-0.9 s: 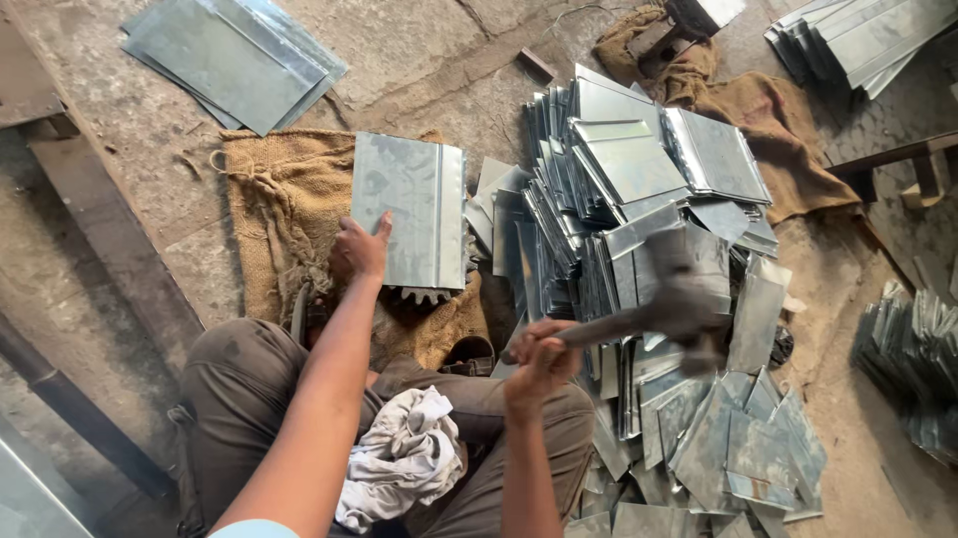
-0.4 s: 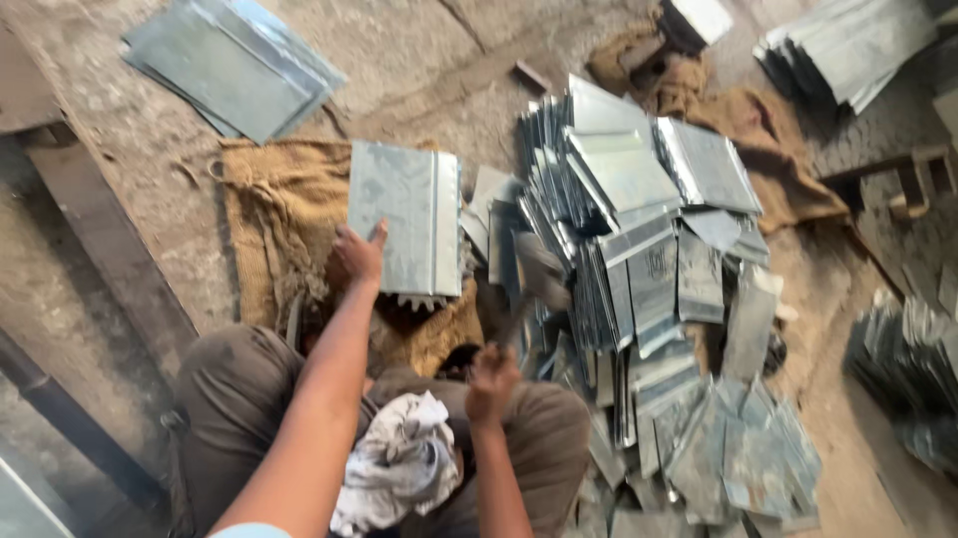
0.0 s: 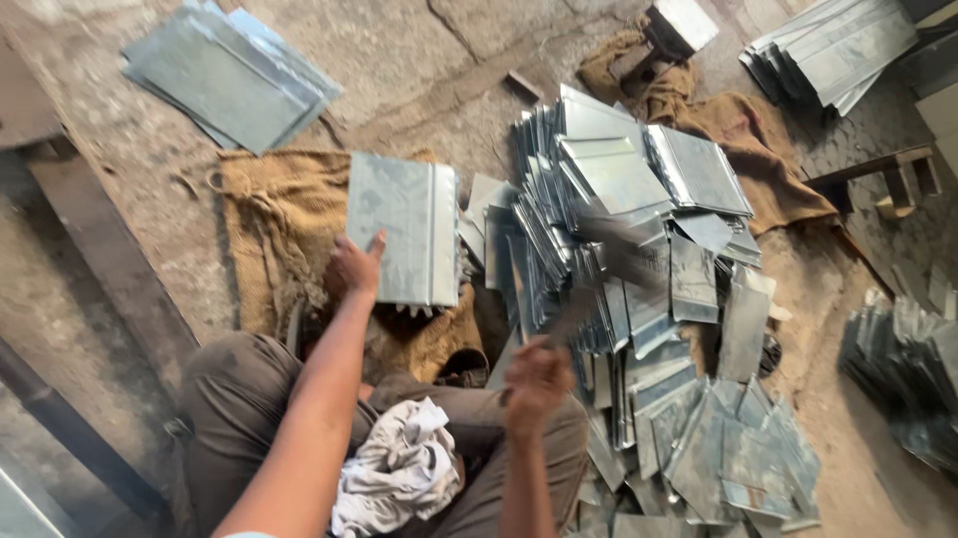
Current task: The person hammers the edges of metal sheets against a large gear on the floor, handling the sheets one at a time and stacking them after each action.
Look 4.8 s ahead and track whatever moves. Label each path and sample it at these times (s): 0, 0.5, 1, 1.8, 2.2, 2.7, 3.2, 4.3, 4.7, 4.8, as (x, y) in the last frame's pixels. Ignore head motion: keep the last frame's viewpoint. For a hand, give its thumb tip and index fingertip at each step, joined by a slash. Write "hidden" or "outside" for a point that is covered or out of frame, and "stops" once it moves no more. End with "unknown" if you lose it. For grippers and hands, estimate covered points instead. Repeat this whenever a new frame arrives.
rectangular metal sheet with folded edge: (403, 230) (401, 240) (402, 239) (402, 238) (400, 248) (403, 251) (404, 259) (398, 264) (399, 264) (395, 271)
hammer: (596, 278) (494, 289) (471, 303) (576, 278) (489, 295) (467, 301) (494, 299) (510, 304) (485, 302) (464, 308)
left hand: (383, 231)/(353, 252) (382, 239)/(345, 253) (385, 243)/(355, 265) (385, 243)/(350, 262) (381, 245)/(345, 260) (384, 256)/(347, 270) (383, 263)/(346, 277) (380, 268)/(345, 287) stops
right hand: (541, 349)/(527, 348) (483, 346)/(472, 360) (472, 344)/(466, 360) (518, 346)/(503, 351) (483, 348)/(485, 342) (471, 345)/(468, 352) (479, 348)/(473, 352) (483, 363)/(474, 369) (470, 361)/(465, 370) (468, 356)/(462, 367)

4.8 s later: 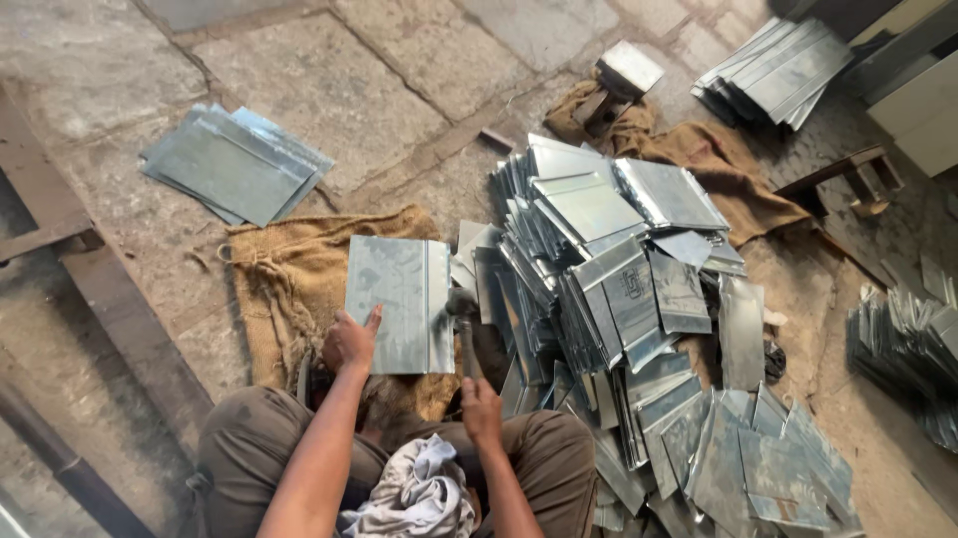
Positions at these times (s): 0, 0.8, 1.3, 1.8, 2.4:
hammer: (464, 329) (463, 320) (540, 313) (641, 330) (524, 306)
left hand: (382, 309)/(351, 329) (383, 322)/(347, 321) (387, 327)/(352, 327) stops
right hand: (473, 373)/(470, 386) (477, 359)/(469, 375) (493, 353)/(485, 363) (540, 358)/(525, 359) (491, 372)/(486, 381)

